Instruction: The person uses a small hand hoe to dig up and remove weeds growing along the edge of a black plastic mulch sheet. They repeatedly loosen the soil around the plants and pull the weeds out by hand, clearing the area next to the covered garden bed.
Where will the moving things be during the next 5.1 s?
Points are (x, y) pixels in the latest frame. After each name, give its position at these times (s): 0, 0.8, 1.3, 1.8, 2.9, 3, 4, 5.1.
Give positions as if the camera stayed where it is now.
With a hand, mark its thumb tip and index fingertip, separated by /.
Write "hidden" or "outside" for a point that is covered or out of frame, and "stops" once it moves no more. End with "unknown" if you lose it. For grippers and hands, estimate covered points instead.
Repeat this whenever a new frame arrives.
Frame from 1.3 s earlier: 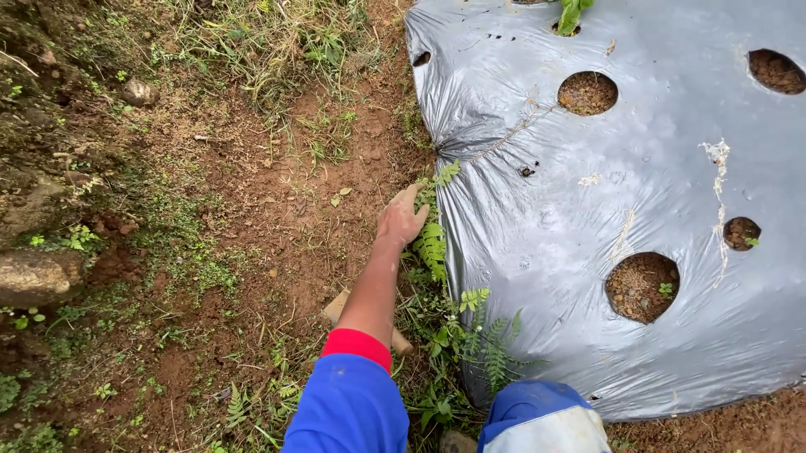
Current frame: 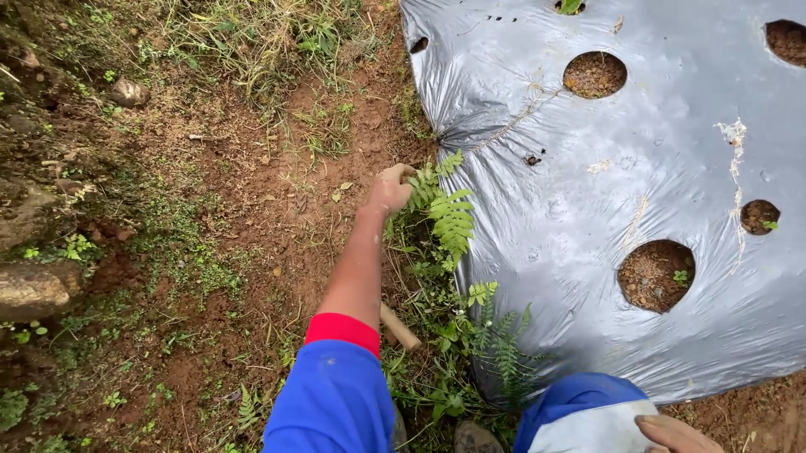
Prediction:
small hand hoe with wooden handle: (394, 323) (376, 379) (448, 286) (443, 280) (397, 173) (393, 175) (392, 187) (409, 161)
light green fern plant: (443, 208) (419, 224) (426, 212) (431, 209) (416, 192) (417, 195) (424, 206) (364, 249)
left hand: (407, 190)/(412, 170) (425, 198)/(429, 192) (429, 192)/(421, 175) (438, 180)/(419, 187) (430, 195)/(436, 202) (434, 192)/(437, 203) (426, 211)/(431, 207) (383, 223)/(391, 227)
right hand: (630, 420)/(611, 404) (370, 338)/(364, 350) (414, 314)/(406, 338) (414, 311)/(406, 331) (404, 217)/(404, 231) (405, 217)/(403, 232) (405, 225)/(402, 244) (410, 201)/(408, 210)

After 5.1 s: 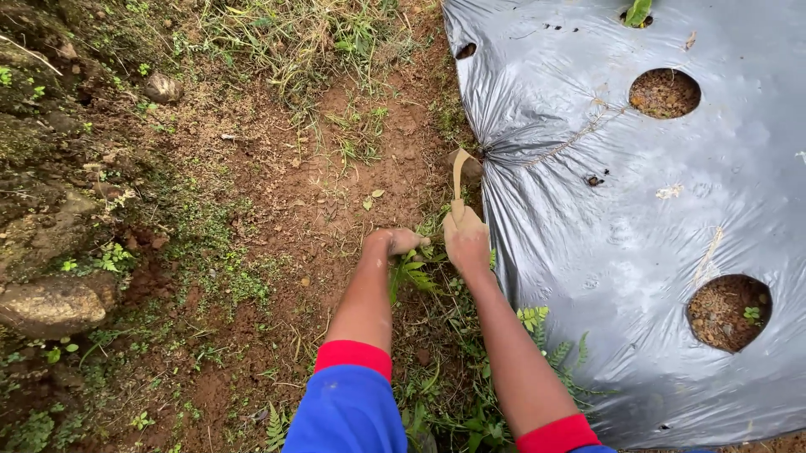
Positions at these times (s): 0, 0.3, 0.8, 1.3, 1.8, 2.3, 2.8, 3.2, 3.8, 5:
small hand hoe with wooden handle: (458, 180) (450, 222) (457, 242) (450, 204) (445, 278) (481, 271) (579, 294) (567, 293) (567, 294) (536, 289)
light green fern plant: (411, 273) (408, 275) (394, 290) (389, 294) (338, 303) (351, 281) stops
small leafy weed: (489, 255) (489, 255) (489, 255) (489, 255) (489, 255) (484, 254) (479, 253) (482, 257) (483, 249) (472, 257)
left hand: (417, 240)/(422, 243) (415, 248)/(415, 253) (398, 269)/(392, 267) (389, 265)/(378, 271) (389, 285)/(381, 274) (423, 277)/(404, 272) (490, 257)/(477, 240) (479, 258)/(479, 246) (484, 250)/(481, 239) (480, 275)/(476, 241)
right hand: (451, 220)/(448, 228) (442, 263)/(442, 268) (439, 273)/(442, 290) (437, 223)/(445, 235) (435, 304)/(434, 314) (450, 313)/(451, 323) (522, 321)/(522, 333) (516, 319)/(514, 330) (515, 319)/(514, 330) (495, 317)/(497, 329)

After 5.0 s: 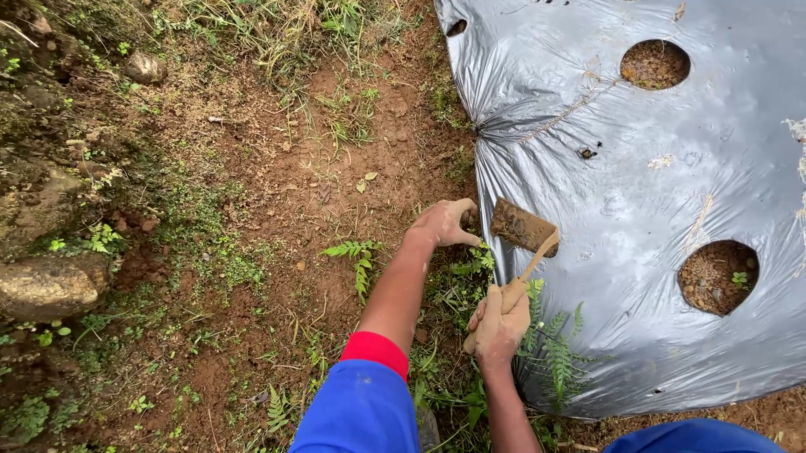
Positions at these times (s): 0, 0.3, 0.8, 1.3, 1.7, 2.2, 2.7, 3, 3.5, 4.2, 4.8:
small hand hoe with wooden handle: (534, 257) (497, 236) (484, 223) (466, 234) (453, 267) (454, 217) (446, 304) (460, 241) (455, 165) (442, 199) (439, 321)
small leafy weed: (471, 226) (455, 233) (450, 244) (436, 252) (414, 259) hidden hidden hidden hidden hidden hidden
left hand: (478, 247)/(473, 215) (460, 235)/(460, 230) (452, 241)/(448, 248) (446, 245)/(441, 252) (414, 257)/(413, 260) (376, 249)/(375, 257) (407, 205)/(407, 206) (416, 191)/(400, 208) (411, 229)/(408, 239) (397, 242)/(391, 251) (338, 314)/(343, 329)
right hand: (494, 286)/(497, 297) (463, 273)/(466, 276) (450, 267)/(460, 274) (440, 271)/(447, 280) (433, 303)/(434, 307) (442, 232)/(437, 250) (434, 324)/(425, 332) (444, 273)/(436, 287) (440, 184)/(440, 203) (431, 218)/(430, 233) (425, 335)/(417, 353)

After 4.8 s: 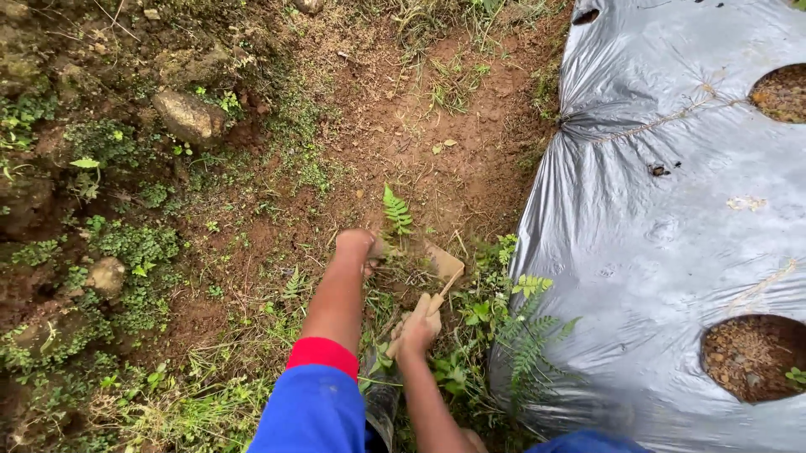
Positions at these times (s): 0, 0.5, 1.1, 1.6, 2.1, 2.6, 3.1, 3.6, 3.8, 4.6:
small hand hoe with wooden handle: (446, 284) (474, 277) (490, 209) (479, 248) (459, 274) (480, 219) (437, 291) (479, 218) (458, 222) (502, 208)
left hand: (373, 246)/(372, 260) (426, 221)/(434, 214) (407, 231)/(404, 230) (445, 231)/(443, 225) (429, 207)/(429, 205) (417, 211)/(417, 213) (429, 218)/(429, 220) (429, 220)/(423, 220) (422, 199)/(418, 174) (428, 235)/(428, 218)
right hand: (427, 289)/(415, 302) (438, 306)/(434, 318) (485, 217)/(473, 237) (469, 258)/(455, 279) (451, 287)/(430, 305) (478, 230)/(466, 249) (433, 310)/(415, 331) (471, 232)/(455, 252) (445, 241)/(444, 260) (498, 224)/(485, 245)

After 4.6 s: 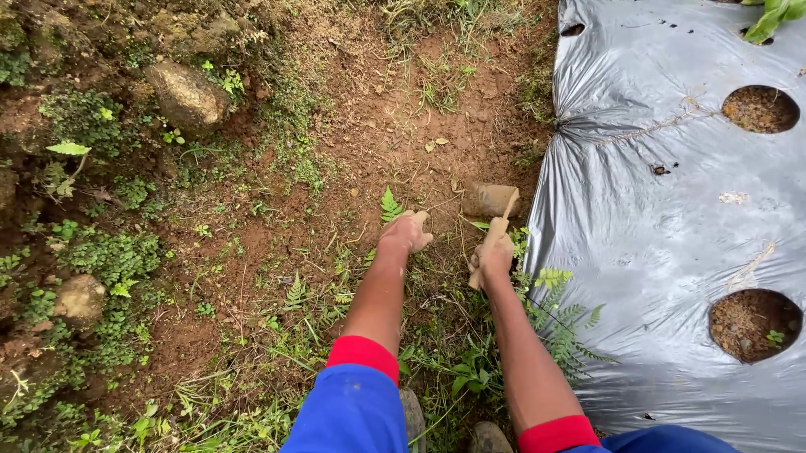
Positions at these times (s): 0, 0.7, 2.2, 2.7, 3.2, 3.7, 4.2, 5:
small hand hoe with wooden handle: (505, 213) (495, 234) (462, 262) (462, 289) (492, 273) (533, 270) (717, 343) (636, 301)
dark green fern and leafy weed clump: (557, 321) (557, 321) (557, 321) (557, 321) (557, 321) (557, 321) (557, 321) (489, 330)
left hand: (432, 241)/(428, 224) (426, 240)/(421, 236) (408, 266)/(400, 252) (442, 255)/(411, 220) (462, 243)/(447, 224) (443, 266)/(437, 254) (571, 271)/(521, 218) (499, 293)/(492, 282)
right hand: (503, 228)/(489, 249) (487, 242)/(472, 260) (457, 279)/(447, 296) (451, 305)/(437, 329) (478, 295)/(456, 312) (513, 295)/(484, 303) (662, 351)/(613, 340) (571, 319)/(553, 329)

